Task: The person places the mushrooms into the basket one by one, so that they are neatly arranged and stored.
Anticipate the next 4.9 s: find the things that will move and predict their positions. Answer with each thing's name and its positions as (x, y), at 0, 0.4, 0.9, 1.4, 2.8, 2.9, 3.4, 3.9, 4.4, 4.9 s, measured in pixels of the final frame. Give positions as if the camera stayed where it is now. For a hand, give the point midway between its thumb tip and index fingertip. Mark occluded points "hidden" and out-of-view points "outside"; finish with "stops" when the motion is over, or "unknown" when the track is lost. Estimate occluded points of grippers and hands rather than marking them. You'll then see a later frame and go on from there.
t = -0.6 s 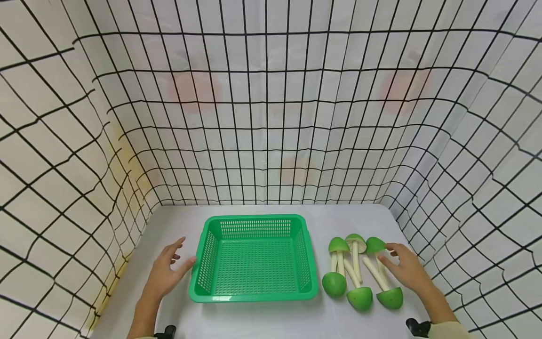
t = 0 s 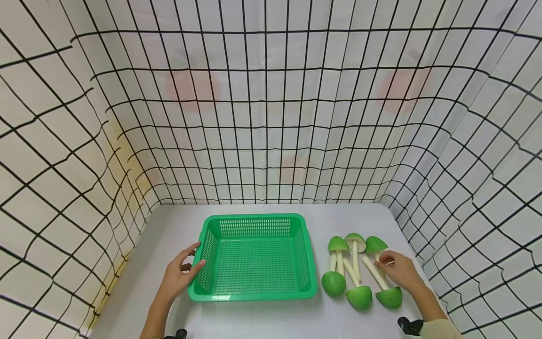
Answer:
green-capped toy mushroom: (379, 258) (380, 258) (380, 257) (380, 249) (335, 231) (331, 230) (310, 230) (291, 231) (273, 234) (260, 236)
right hand: (380, 261) (383, 261) (384, 261) (384, 252) (337, 235) (334, 234) (313, 233) (293, 233) (275, 236) (262, 240)

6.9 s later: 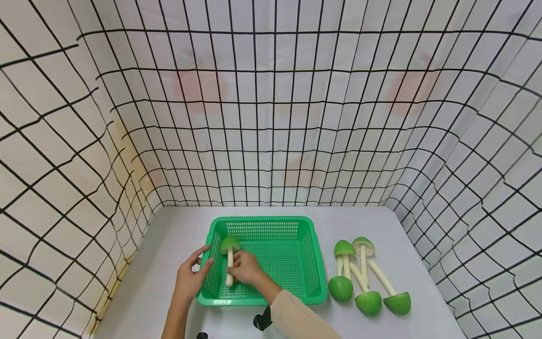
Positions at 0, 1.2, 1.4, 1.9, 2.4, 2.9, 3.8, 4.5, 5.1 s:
right hand: (233, 264) (241, 267) (242, 268) (262, 259) (304, 242) (345, 236) (383, 247) (384, 261) (381, 272)

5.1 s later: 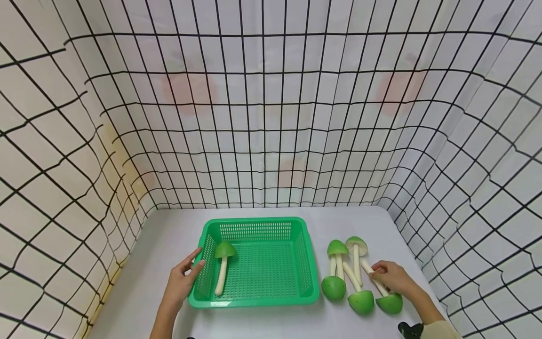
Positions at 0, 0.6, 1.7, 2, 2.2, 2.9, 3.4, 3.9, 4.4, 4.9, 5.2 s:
green-capped toy mushroom: (381, 286) (384, 283) (328, 258) (306, 258) (296, 260) (269, 266) (258, 272) (252, 274) (248, 276) (242, 275) (236, 275)
right hand: (374, 271) (382, 264) (330, 238) (308, 238) (298, 239) (271, 246) (259, 254) (254, 257) (249, 260) (243, 260) (240, 260)

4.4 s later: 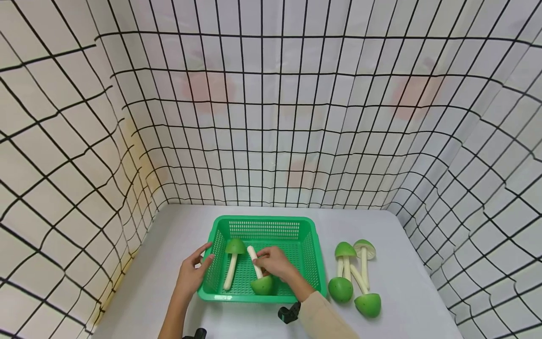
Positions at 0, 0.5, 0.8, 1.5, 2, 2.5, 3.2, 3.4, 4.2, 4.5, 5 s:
green-capped toy mushroom: (258, 272) (252, 271) (245, 270) stops
right hand: (258, 257) (252, 257) (249, 257) (249, 262) (248, 264) (250, 260) (269, 249) (280, 245) (314, 239) (326, 239) (345, 243)

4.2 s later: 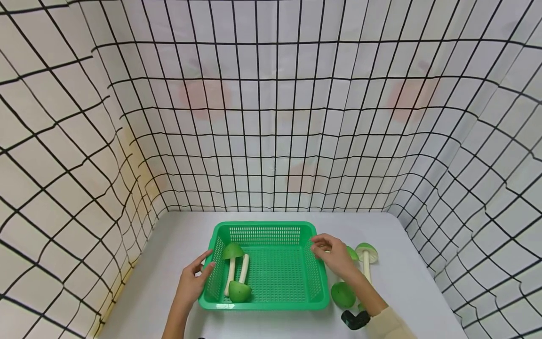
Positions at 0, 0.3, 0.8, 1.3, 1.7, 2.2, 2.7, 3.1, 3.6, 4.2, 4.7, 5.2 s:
green-capped toy mushroom: (367, 265) (367, 265) (367, 265) (367, 265) (367, 265) (367, 265) (367, 266) (368, 265) (370, 263) (372, 256) (368, 249) (358, 243)
right hand: (314, 243) (327, 244) (346, 247) (362, 252) (370, 262) (377, 270) (369, 273) (370, 272) (373, 270) (374, 262) (369, 256) (360, 249)

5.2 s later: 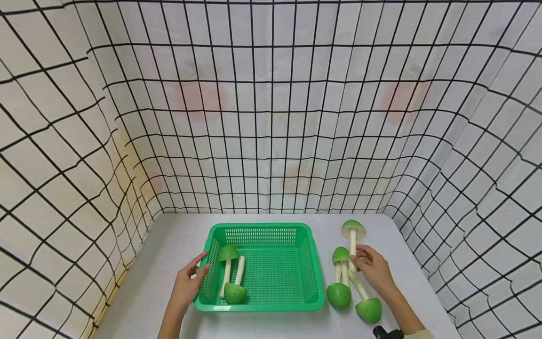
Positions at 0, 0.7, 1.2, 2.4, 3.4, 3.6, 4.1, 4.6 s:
green-capped toy mushroom: (353, 243) (331, 237) (318, 236) (282, 240) (260, 249) (258, 250) (253, 256) (248, 259)
right hand: (355, 250) (334, 243) (321, 242) (284, 246) (263, 256) (260, 257) (255, 262) (252, 266)

